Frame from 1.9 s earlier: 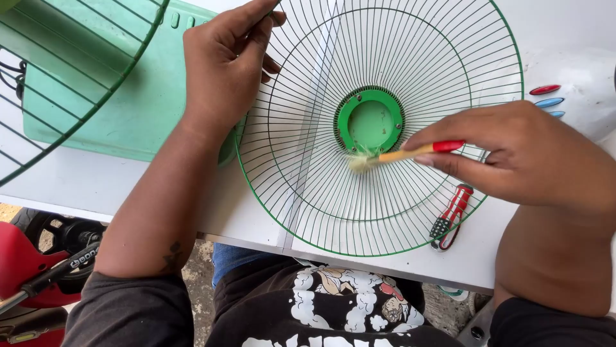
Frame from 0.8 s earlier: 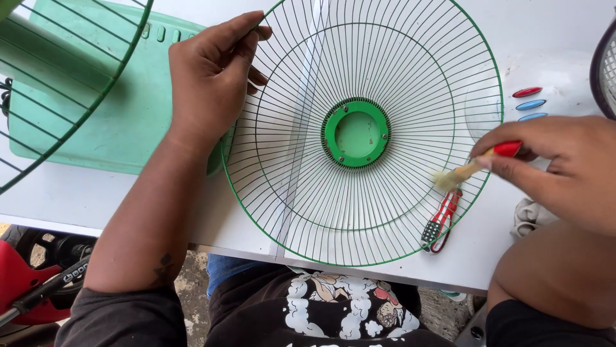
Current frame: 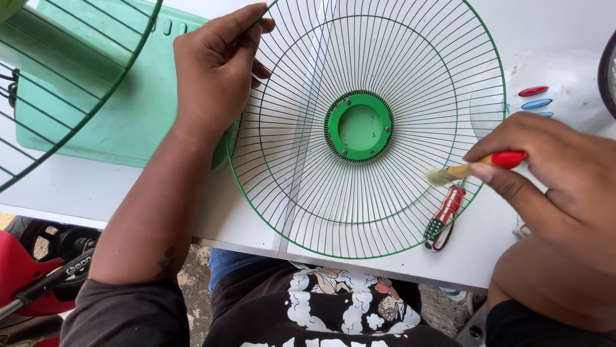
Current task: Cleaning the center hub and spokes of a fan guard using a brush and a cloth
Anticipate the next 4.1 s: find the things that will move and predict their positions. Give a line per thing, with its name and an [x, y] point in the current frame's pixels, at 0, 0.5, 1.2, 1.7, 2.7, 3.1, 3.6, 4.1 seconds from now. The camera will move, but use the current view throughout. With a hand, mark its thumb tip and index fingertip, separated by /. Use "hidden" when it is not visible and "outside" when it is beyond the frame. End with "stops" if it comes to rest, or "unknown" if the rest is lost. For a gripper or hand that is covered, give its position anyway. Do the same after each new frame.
green wire fan guard: [360, 125] [362, 124] [364, 123] [363, 123] [362, 126] [357, 117] [374, 100] [384, 140]
wooden paintbrush with red tip: [474, 169] [452, 101] [379, 215] [397, 213] [387, 168] [536, 146] [569, 161] [593, 173]
left hand: [256, 31]/[265, 9] [258, 29]/[267, 6] [258, 26]/[267, 4] [260, 27]/[267, 3] [261, 32]/[269, 8] [246, 20]/outside [223, 18]/outside outside/[224, 49]
right hand: [478, 171]/[470, 154] [455, 112]/[454, 94] [399, 210]/[380, 207] [416, 212]/[397, 202] [409, 161]/[389, 158] [534, 119]/[532, 147] [496, 219]/[502, 185] outside

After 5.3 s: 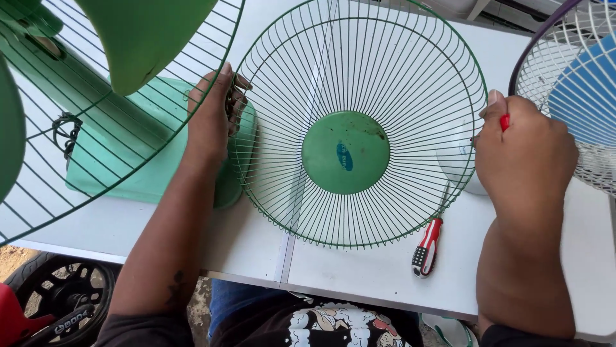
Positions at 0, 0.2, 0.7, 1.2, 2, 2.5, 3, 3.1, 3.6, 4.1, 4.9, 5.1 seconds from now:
green wire fan guard: [348, 145] [347, 145] [346, 139] [350, 141] [350, 139] [343, 128] [342, 129] [342, 129] [342, 130] [346, 131] [350, 124] [347, 129]
wooden paintbrush with red tip: [504, 122] [481, 121] hidden [404, 126] [350, 160] [422, 123] [403, 161] stops
white cloth: [502, 242] [502, 242] [502, 242] [502, 242] [502, 242] [502, 242] [502, 242] [502, 242] [506, 241] [373, 110] [308, 150] [365, 87]
left hand: [226, 65]/[247, 87] [236, 68]/[241, 93] [238, 70]/[240, 95] [241, 72]/[245, 99] [246, 79]/[250, 100] [238, 79]/[237, 95] [236, 79]/[236, 94] [236, 79]/[232, 93] [237, 79]/[238, 99] [234, 79]/[245, 95] [236, 74]/[247, 103] [239, 78]/[252, 102]
right hand: [499, 99]/[492, 123] [477, 103]/[484, 122] [534, 163]/[478, 140] [449, 167]/[448, 141] [468, 173]/[428, 171] [455, 154]/[445, 147] [446, 210]/[456, 169] [482, 230]/[494, 196] [511, 252]/[522, 228] [362, 112]/[373, 97] [311, 157]/[313, 144] [361, 87]/[378, 88]

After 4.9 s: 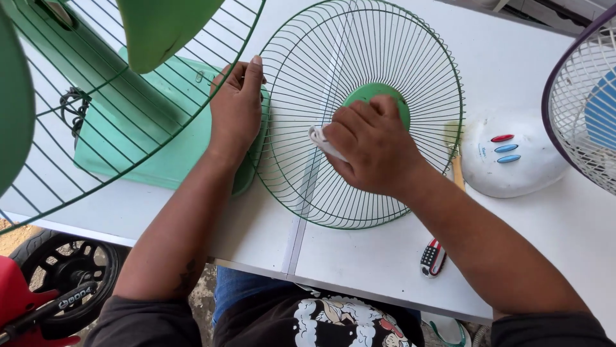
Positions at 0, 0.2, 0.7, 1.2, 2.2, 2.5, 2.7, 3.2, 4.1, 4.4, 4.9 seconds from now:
green wire fan guard: [370, 117] [366, 122] [365, 131] [365, 131] [365, 130] [363, 128] [362, 133] [362, 140] stops
white cloth: [326, 142] [389, 79] [384, 141] [416, 112] [419, 138] [402, 109] [413, 125] [414, 133] [406, 124] [418, 147] [414, 142]
left hand: [255, 58]/[264, 89] [258, 62]/[269, 89] [262, 65]/[271, 87] [262, 64]/[271, 84] [260, 64]/[272, 85] [260, 61]/[269, 81] [262, 64]/[270, 85] [264, 68]/[272, 87] [265, 68]/[274, 90] [265, 72]/[273, 99] [263, 71]/[274, 93]
right hand: [328, 149]/[331, 136] [384, 78]/[403, 80] [381, 148]/[393, 136] [408, 113]/[424, 109] [412, 142]/[411, 125] [393, 110]/[391, 91] [406, 130]/[402, 113] [406, 138]/[401, 119] [403, 126]/[395, 112] [423, 155]/[409, 144] [415, 150]/[407, 138]

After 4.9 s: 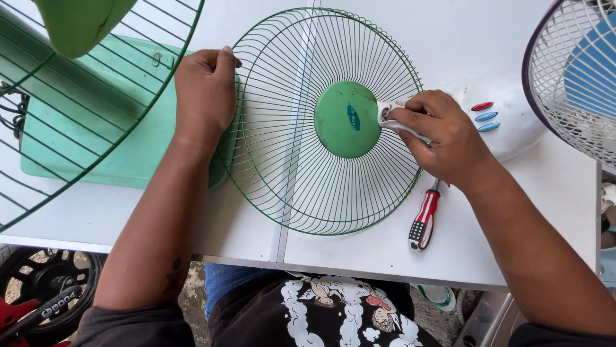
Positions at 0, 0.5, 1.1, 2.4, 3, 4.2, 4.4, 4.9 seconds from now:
white cloth: [395, 118] [389, 111] [402, 112] [393, 121] [388, 115] [383, 105] [369, 93] [425, 74]
left hand: [227, 47]/[242, 71] [230, 49]/[244, 71] [234, 49]/[247, 78] [232, 50]/[243, 75] [232, 50]/[233, 87] [227, 48]/[213, 86] [231, 52]/[213, 84] [227, 52]/[242, 75]
right hand: [396, 126]/[387, 113] [390, 117]/[382, 105] [405, 115]/[403, 100] [393, 123]/[389, 118] [387, 116]/[385, 108] [384, 102]/[380, 98] [374, 92]/[365, 87] [432, 65]/[437, 50]

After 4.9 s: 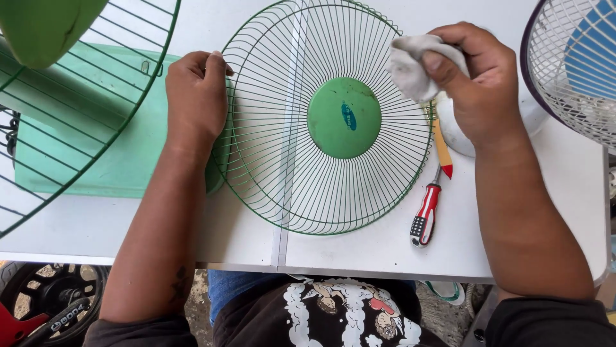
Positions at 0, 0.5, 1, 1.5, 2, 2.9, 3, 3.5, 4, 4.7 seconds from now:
white cloth: [420, 67] [405, 75] [356, 95] [335, 133] [328, 106] [332, 136] [332, 140] [380, 87] [391, 121] [390, 120]
left hand: [216, 56]/[233, 78] [219, 57]/[234, 80] [220, 56]/[235, 81] [214, 55]/[231, 72] [219, 56]/[231, 68] [220, 59]/[231, 69] [218, 58]/[230, 68] [219, 53]/[231, 64] [218, 55]/[233, 69] [219, 54]/[233, 69]
right hand: [427, 57]/[431, 40] [428, 62]/[413, 44] [365, 116]/[354, 92] [341, 142]/[328, 123] [333, 123]/[319, 113] [328, 142]/[320, 135] [330, 143]/[318, 140] [375, 83]/[373, 66] [382, 115]/[376, 104] [377, 104]/[379, 95]

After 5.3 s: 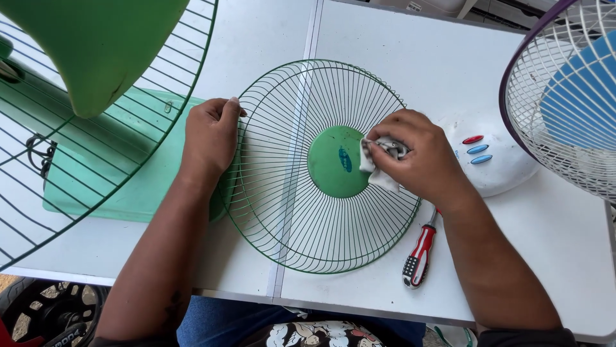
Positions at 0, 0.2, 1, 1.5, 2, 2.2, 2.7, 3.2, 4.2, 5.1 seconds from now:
white cloth: [380, 159] [382, 152] [385, 146] [384, 144] [382, 142] [375, 135] [374, 134] [359, 155] [346, 174] [329, 147]
right hand: [370, 145]/[370, 138] [370, 138]/[372, 130] [374, 141]/[372, 135] [374, 139]/[375, 134] [372, 137]/[373, 133] [369, 129]/[371, 124] [366, 127]/[369, 122] [359, 143]/[352, 137] [370, 195]/[350, 191] [332, 176]/[316, 142]

